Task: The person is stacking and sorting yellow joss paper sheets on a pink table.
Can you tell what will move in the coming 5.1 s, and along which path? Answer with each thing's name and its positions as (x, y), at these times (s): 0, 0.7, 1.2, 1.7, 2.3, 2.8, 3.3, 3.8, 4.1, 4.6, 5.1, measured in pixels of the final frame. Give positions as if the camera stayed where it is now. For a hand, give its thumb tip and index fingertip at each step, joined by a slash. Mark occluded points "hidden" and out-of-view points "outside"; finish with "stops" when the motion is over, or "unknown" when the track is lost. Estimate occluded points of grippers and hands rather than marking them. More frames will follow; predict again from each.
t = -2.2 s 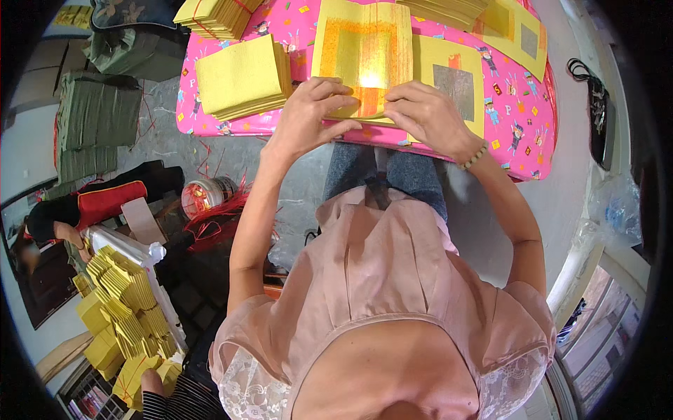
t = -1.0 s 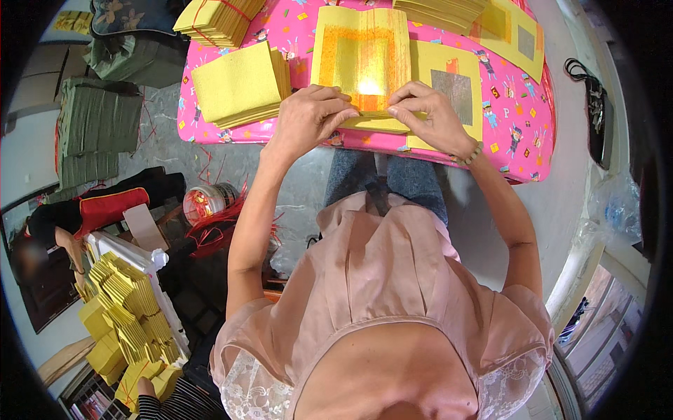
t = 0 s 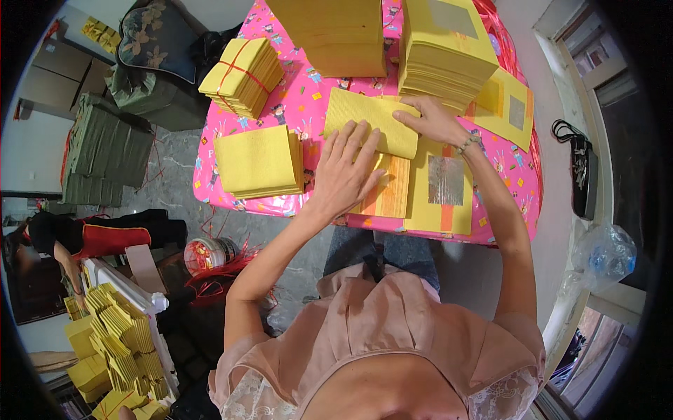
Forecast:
gold-foil yellow joss paper sheaf: (372, 124) (371, 120) (369, 120) (370, 121) (370, 117) (370, 110) (319, 161) (251, 163) (263, 158) (262, 161) (264, 164)
left hand: (380, 171)/(380, 135) (388, 170)/(378, 128) (386, 171)/(375, 130) (382, 176)/(362, 130) (370, 166)/(362, 158) (359, 142)/(360, 133) (304, 194)/(305, 177) (246, 177)/(227, 175) (255, 171)/(235, 171) (254, 176)/(222, 165) (274, 173)/(269, 151)
right hand: (393, 116)/(399, 109) (391, 108)/(397, 92) (386, 165)/(381, 129) unknown

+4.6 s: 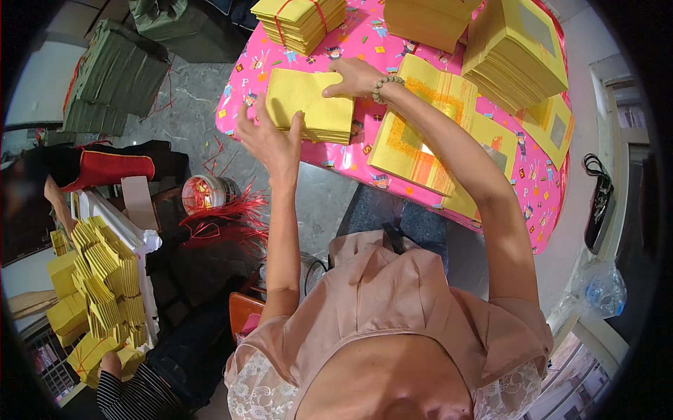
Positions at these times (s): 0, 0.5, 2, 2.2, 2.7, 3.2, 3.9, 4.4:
gold-foil yellow joss paper sheaf: (423, 123) (423, 123) (422, 119) (422, 119) (423, 118) (434, 105) (427, 96) (422, 98)
left hand: (295, 114)/(261, 95) (317, 117)/(317, 92) (398, 172)/(402, 161) (399, 172)/(403, 160) (403, 160)/(400, 151) (432, 120)/(441, 103) (439, 146)/(440, 102) (433, 143)/(437, 106)
right hand: (324, 97)/(330, 70) (350, 82)/(353, 68) (439, 175)/(434, 169) (439, 175)/(434, 169) (438, 181)/(440, 152) (457, 125)/(458, 125) (457, 94)/(456, 96) (452, 100)/(454, 104)

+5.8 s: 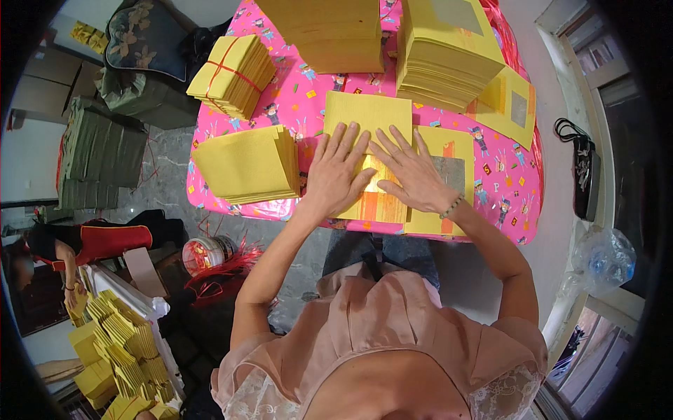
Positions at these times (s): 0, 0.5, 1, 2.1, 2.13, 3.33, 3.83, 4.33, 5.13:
gold-foil yellow joss paper sheaf: (368, 123) (365, 122) (361, 128) (256, 160) (257, 160) (255, 165) (249, 158) (242, 158) (242, 158)
gold-foil yellow joss paper sheaf: hidden hidden hidden (364, 159) (364, 159) (364, 159) (364, 156) (364, 153) (365, 140)
left hand: (371, 171)/(366, 136) (358, 162)/(351, 130) (359, 138)/(364, 138) (239, 172)/(226, 170) (239, 172)/(228, 170) (262, 172)/(260, 150) (254, 162)/(246, 143) (352, 219)/(354, 197) (355, 175)/(356, 162)
right hand: (378, 184)/(373, 143) (379, 161)/(373, 136) (376, 159)/(375, 143) (258, 148)/(266, 129) (258, 148)/(265, 128) (375, 205)/(373, 185) (389, 215)/(389, 207) (389, 205)/(387, 203) (394, 177)/(396, 165)

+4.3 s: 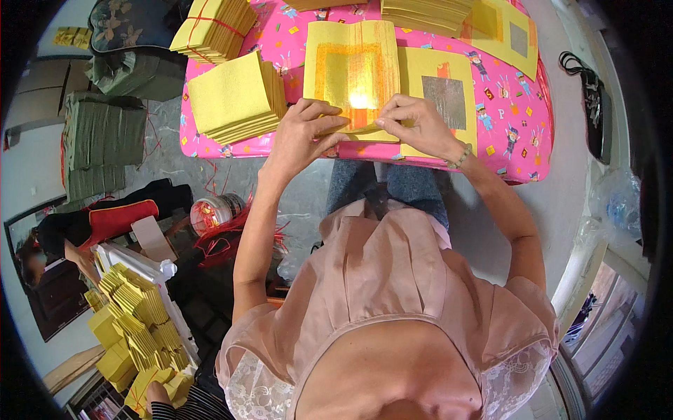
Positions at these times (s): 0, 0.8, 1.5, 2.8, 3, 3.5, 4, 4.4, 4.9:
gold-foil yellow joss paper sheaf: (352, 77) (350, 61) (355, 49) (351, 48) (352, 47) (350, 47) (349, 45) (349, 46) (348, 39)
left hand: (343, 141)/(344, 119) (340, 92)/(338, 77) (370, 89)/(355, 50) (364, 90)/(353, 56) (363, 89)/(353, 55) (364, 89)/(352, 56) (363, 92)/(350, 57) (355, 100)/(347, 64) (348, 83)/(345, 77)
right hand: (383, 125)/(381, 124) (384, 93)/(386, 83) (377, 38)/(397, 47) (370, 36)/(400, 48) (376, 35)/(399, 40) (369, 106)/(360, 62) (371, 106)/(357, 69) unknown

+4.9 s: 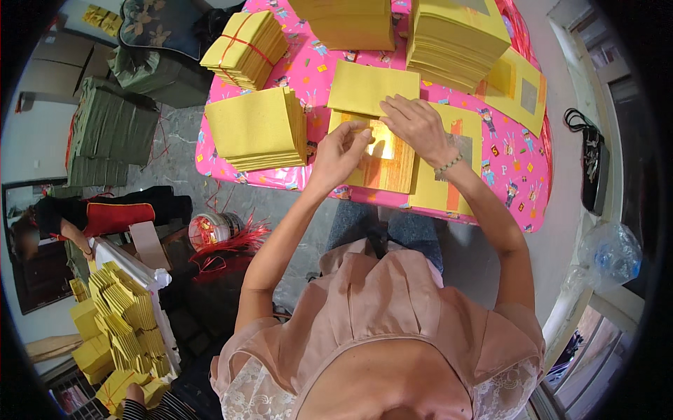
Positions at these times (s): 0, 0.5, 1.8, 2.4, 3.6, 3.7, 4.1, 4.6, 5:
gold-foil yellow joss paper sheaf: (373, 89) (359, 102) (264, 129) (263, 131) (253, 120) stops
left hand: (368, 132)/(364, 125) (344, 126)/(356, 127) (240, 144)/(225, 138) (250, 141)/(255, 121) (418, 218)/(432, 194) (432, 223)/(448, 195) (430, 204)/(443, 178) (432, 206)/(443, 183) (430, 206)/(442, 190)
right hand: (385, 122)/(386, 104) (394, 114)/(395, 90) (268, 111)/(275, 100) (268, 150)/(270, 111) (469, 178)/(475, 152) (470, 151)/(475, 127) (448, 108)/(448, 93) (467, 129)/(462, 112) (460, 212)/(463, 194)

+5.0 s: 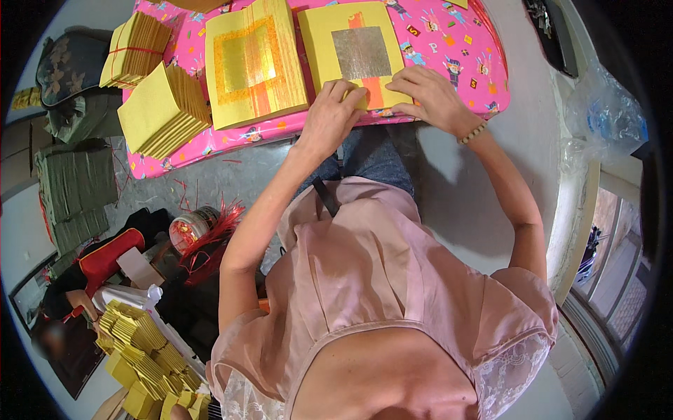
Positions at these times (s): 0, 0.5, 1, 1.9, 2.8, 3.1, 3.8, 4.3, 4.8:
silver-foil yellow joss paper sheaf: (355, 56) (355, 55) (355, 52) (350, 41) (358, 56) stops
left hand: (360, 113)/(365, 91) (361, 107)/(362, 96) (359, 102)/(359, 94) (373, 94)/(376, 58) (361, 105)/(372, 73) (363, 101)/(372, 76) (364, 104)/(375, 74) stops
right hand: (398, 109)/(394, 88) (401, 99)/(400, 92) (397, 100)/(396, 89) (396, 83)/(397, 74) (379, 7)/(374, 4) (377, 7)/(377, 4) (324, 47)/(306, 50) (328, 48)/(309, 50) (363, 8)/(355, 2)

